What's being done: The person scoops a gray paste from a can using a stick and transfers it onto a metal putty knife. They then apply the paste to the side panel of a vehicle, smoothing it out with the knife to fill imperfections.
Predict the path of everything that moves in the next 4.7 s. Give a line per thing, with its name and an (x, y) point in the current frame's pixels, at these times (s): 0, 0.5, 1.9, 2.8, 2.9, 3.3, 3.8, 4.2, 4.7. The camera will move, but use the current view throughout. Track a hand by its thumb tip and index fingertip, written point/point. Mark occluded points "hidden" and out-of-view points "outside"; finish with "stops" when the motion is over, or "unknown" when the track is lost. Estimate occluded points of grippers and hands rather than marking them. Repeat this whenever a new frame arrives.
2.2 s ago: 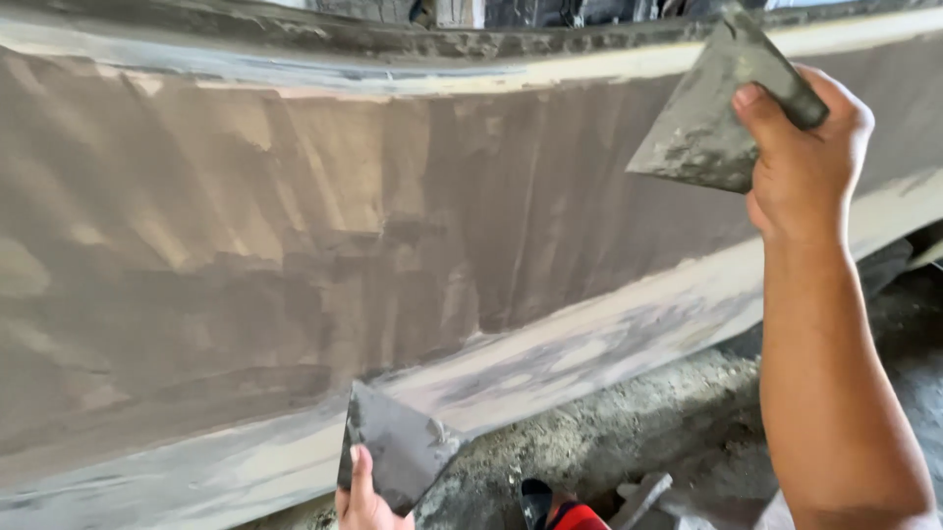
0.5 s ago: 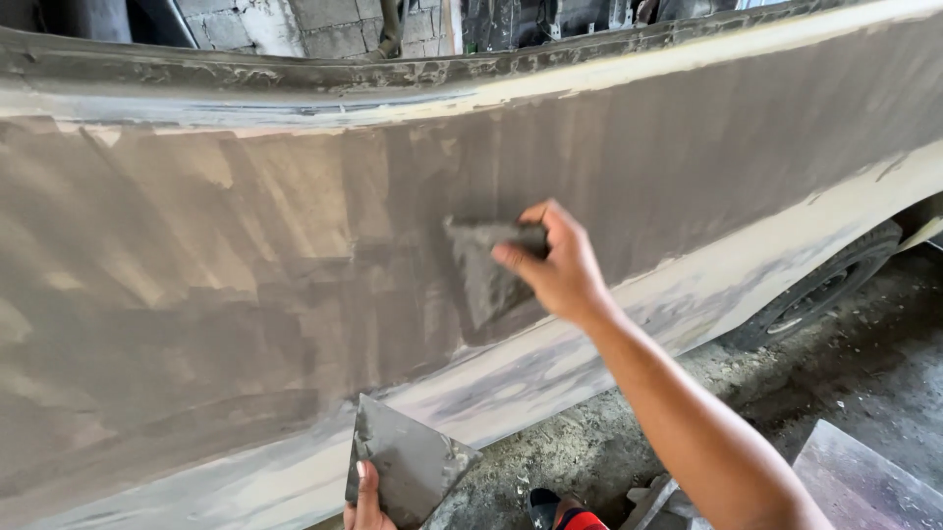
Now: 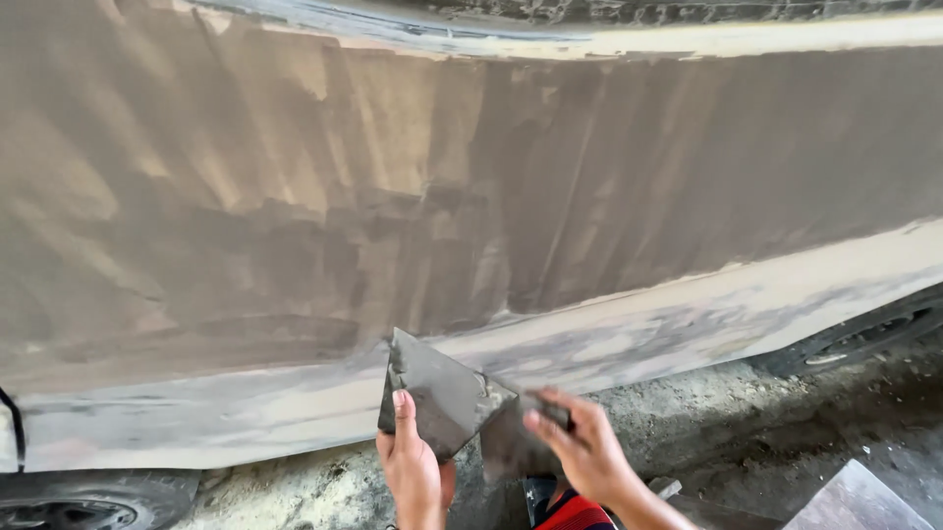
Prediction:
stained metal putty knife: (516, 437) (609, 319) (523, 331) (662, 108) (639, 152) (609, 233) (576, 204) (557, 301) (559, 292)
metal putty knife coated with gray paste: (439, 395) (484, 435) (485, 397) (489, 405) (494, 404) (483, 409) (471, 416) (467, 426) (464, 427)
left hand: (395, 397)/(408, 393) (432, 423)/(453, 401) (438, 387)/(437, 378) (444, 397)/(452, 385) (446, 397)/(457, 384) (441, 401)/(451, 386) (431, 410)/(446, 392) (421, 422)/(433, 396) (421, 425)/(434, 406)
right hand: (533, 415)/(526, 399) (653, 298)/(651, 314) (538, 188)/(594, 117) (632, 142)/(606, 116) (610, 186)/(594, 163) (614, 250)/(586, 239) (560, 229)/(537, 200) (543, 320)/(528, 294) (576, 314)/(558, 290)

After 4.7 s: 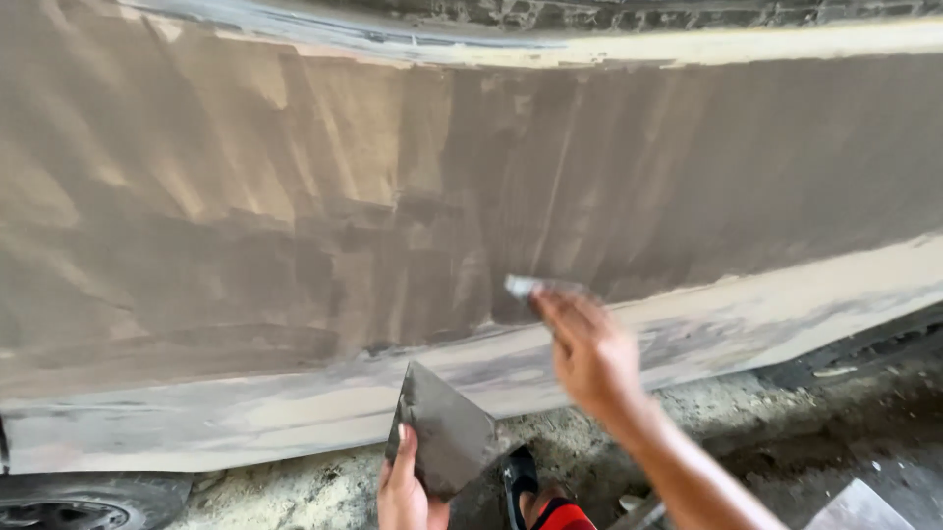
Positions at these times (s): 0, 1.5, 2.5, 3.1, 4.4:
stained metal putty knife: (542, 293) (527, 352) (496, 96) (497, 256) (549, 277)
metal putty knife coated with gray paste: (445, 431) (444, 430) (428, 419) (427, 418) (443, 416)
left hand: (400, 430)/(416, 410) (396, 423)/(410, 410) (378, 419)/(399, 401) (380, 417)/(404, 406) (401, 412)/(417, 398)
right hand: (559, 316)/(542, 291) (532, 362)/(515, 345) (494, 127)/(453, 83) (482, 279)/(460, 250) (533, 290)/(518, 261)

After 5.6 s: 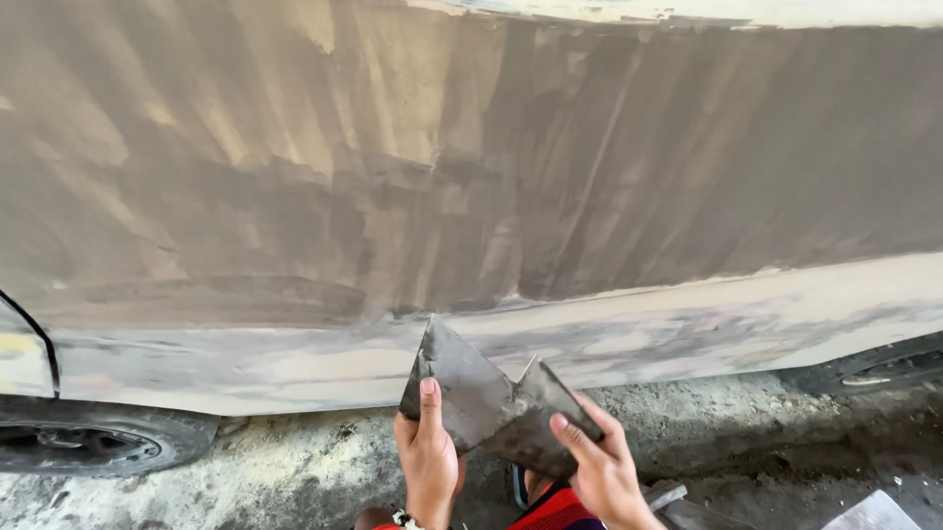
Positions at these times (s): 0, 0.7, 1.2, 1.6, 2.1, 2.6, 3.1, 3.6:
stained metal putty knife: (542, 421) (586, 396) (621, 379) (538, 491) (555, 465) (523, 441) (682, 487) outside
metal putty knife coated with gray paste: (457, 387) (447, 400) (486, 440) (487, 453) (485, 456) (453, 401) (620, 440) outside
left hand: (426, 383)/(448, 394) (405, 397)/(421, 393) (443, 408)/(463, 408) (459, 421)/(475, 416) (449, 423)/(464, 419) (408, 383)/(427, 379) (603, 389)/(613, 392) (641, 524)/outside
right hand: (560, 421)/(545, 400) (614, 389)/(612, 372) (645, 333)/(624, 332) (531, 431)/(502, 405) (567, 400)/(534, 425) (532, 388)/(526, 388) (707, 481)/(695, 468) outside

